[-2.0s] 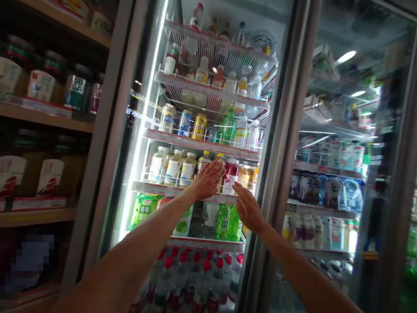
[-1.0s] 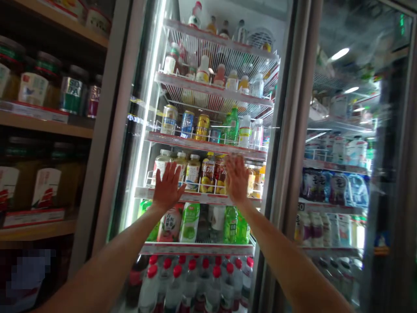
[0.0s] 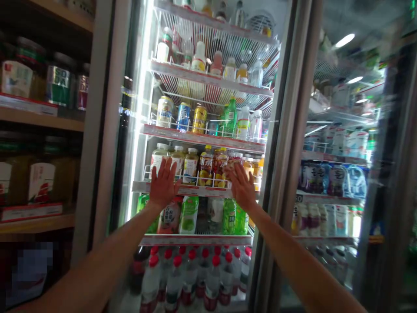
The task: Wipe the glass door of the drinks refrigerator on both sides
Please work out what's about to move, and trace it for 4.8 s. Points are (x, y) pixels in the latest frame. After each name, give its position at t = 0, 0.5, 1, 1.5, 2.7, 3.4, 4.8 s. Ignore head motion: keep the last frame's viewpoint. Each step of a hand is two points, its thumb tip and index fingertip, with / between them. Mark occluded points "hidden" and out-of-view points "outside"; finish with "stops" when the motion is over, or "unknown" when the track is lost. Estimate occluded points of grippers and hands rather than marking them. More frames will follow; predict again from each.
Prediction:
small crumpled wiping cloth: (235, 172) (251, 178) (259, 185) (234, 199) (247, 212) (245, 217) (251, 231)
left hand: (181, 180)/(177, 162) (178, 188)/(176, 172) (178, 191)/(175, 174) (178, 191)/(175, 174) (178, 192)/(176, 176) (178, 193)/(176, 176) (177, 198)/(175, 182)
right hand: (238, 180)/(233, 166) (242, 189)/(242, 174) (241, 196)/(247, 182) (230, 208)/(233, 193) (236, 222)/(239, 208) (235, 228)/(236, 214) (244, 240)/(247, 225)

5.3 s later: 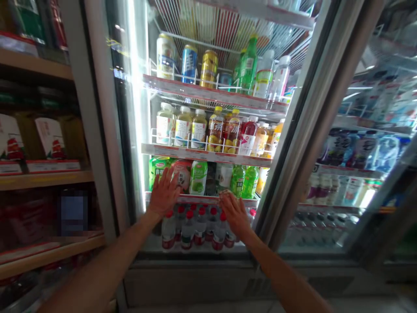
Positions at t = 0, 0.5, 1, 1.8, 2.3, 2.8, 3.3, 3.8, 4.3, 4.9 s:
small crumpled wiping cloth: (227, 200) (204, 208) (198, 181) (149, 181) (136, 184) (169, 135) (207, 139) (216, 161) (256, 136) (244, 145)
left hand: (179, 187)/(180, 172) (155, 208)/(162, 193) (136, 211)/(144, 193) (113, 206)/(119, 187) (107, 193)/(113, 174) (132, 164)/(136, 145) (156, 156)/(160, 137) (175, 159)/(175, 141) (178, 161)/(174, 140) (179, 160)/(174, 141)
right hand: (231, 204)/(223, 193) (210, 210)/(198, 205) (201, 198)/(188, 189) (155, 200)/(140, 193) (141, 186)/(126, 182) (172, 151)/(158, 138) (208, 153)/(198, 141) (222, 163)/(211, 153) (248, 152)/(245, 137) (251, 151)/(247, 136)

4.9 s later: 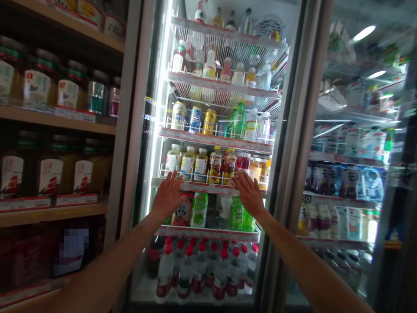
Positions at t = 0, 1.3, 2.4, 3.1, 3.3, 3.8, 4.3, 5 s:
small crumpled wiping cloth: (240, 180) (200, 148) (157, 185) (244, 156) (274, 153) (252, 144) (230, 151) (238, 149)
left hand: (185, 194)/(182, 176) (152, 187)/(150, 172) (145, 195)/(144, 177) (187, 167)/(185, 150) (193, 159)/(186, 143) stops
right hand: (247, 185)/(242, 173) (197, 160)/(191, 149) (165, 187)/(149, 187) (243, 161)/(240, 149) (262, 159)/(264, 146) (250, 152)/(249, 139) (239, 152)/(230, 144) (240, 157)/(233, 146)

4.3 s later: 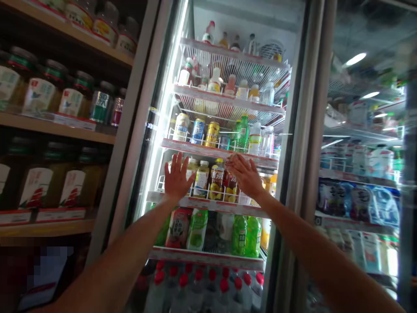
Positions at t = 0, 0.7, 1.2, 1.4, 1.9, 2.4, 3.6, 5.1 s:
small crumpled wiping cloth: (234, 165) (243, 163) (269, 186) (268, 204) (265, 189) (256, 192) (230, 216) (241, 201)
right hand: (243, 167)/(234, 158) (245, 172)/(237, 160) (264, 198)/(258, 184) (267, 211)/(260, 197) (260, 206)/(253, 192) (252, 208)/(245, 197) (234, 221)/(225, 212) (242, 213)/(233, 203)

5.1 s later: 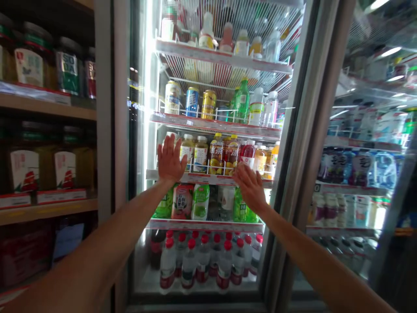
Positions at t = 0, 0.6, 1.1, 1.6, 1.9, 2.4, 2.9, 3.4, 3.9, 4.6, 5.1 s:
small crumpled wiping cloth: (241, 173) (256, 194) (267, 181) (250, 173) (241, 172) (221, 195) (218, 183) (223, 149) (194, 149) (162, 143) (180, 182)
right hand: (242, 184)/(233, 175) (260, 199)/(250, 191) (264, 196)/(255, 185) (246, 189)/(239, 179) (236, 191)/(227, 181) (225, 201)/(215, 194) (219, 192)/(209, 184) (218, 167)/(211, 156) (196, 162)/(186, 150) (162, 158)/(149, 149) (182, 199)/(168, 193)

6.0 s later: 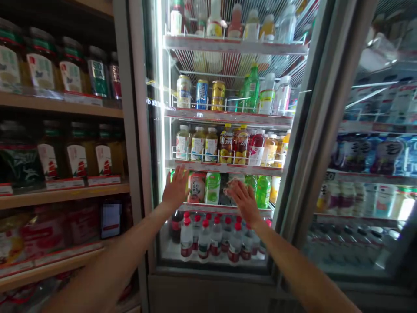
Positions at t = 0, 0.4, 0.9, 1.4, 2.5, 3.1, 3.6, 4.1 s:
small crumpled wiping cloth: (233, 189) (245, 190) (273, 202) (232, 196) (200, 188) (193, 164) (190, 155) (197, 157)
left hand: (188, 187)/(190, 171) (200, 206)/(203, 190) (201, 206)/(202, 190) (191, 205)/(191, 189) (168, 198)/(168, 182) (162, 196)/(163, 180) (166, 191)/(168, 175) (201, 161)/(196, 150)
right hand: (237, 199)/(227, 192) (247, 201)/(239, 191) (274, 206)/(271, 191) (234, 201)/(224, 192) (203, 191)/(194, 185) (195, 176)/(186, 169) (196, 164)/(186, 153) (216, 166)/(212, 151)

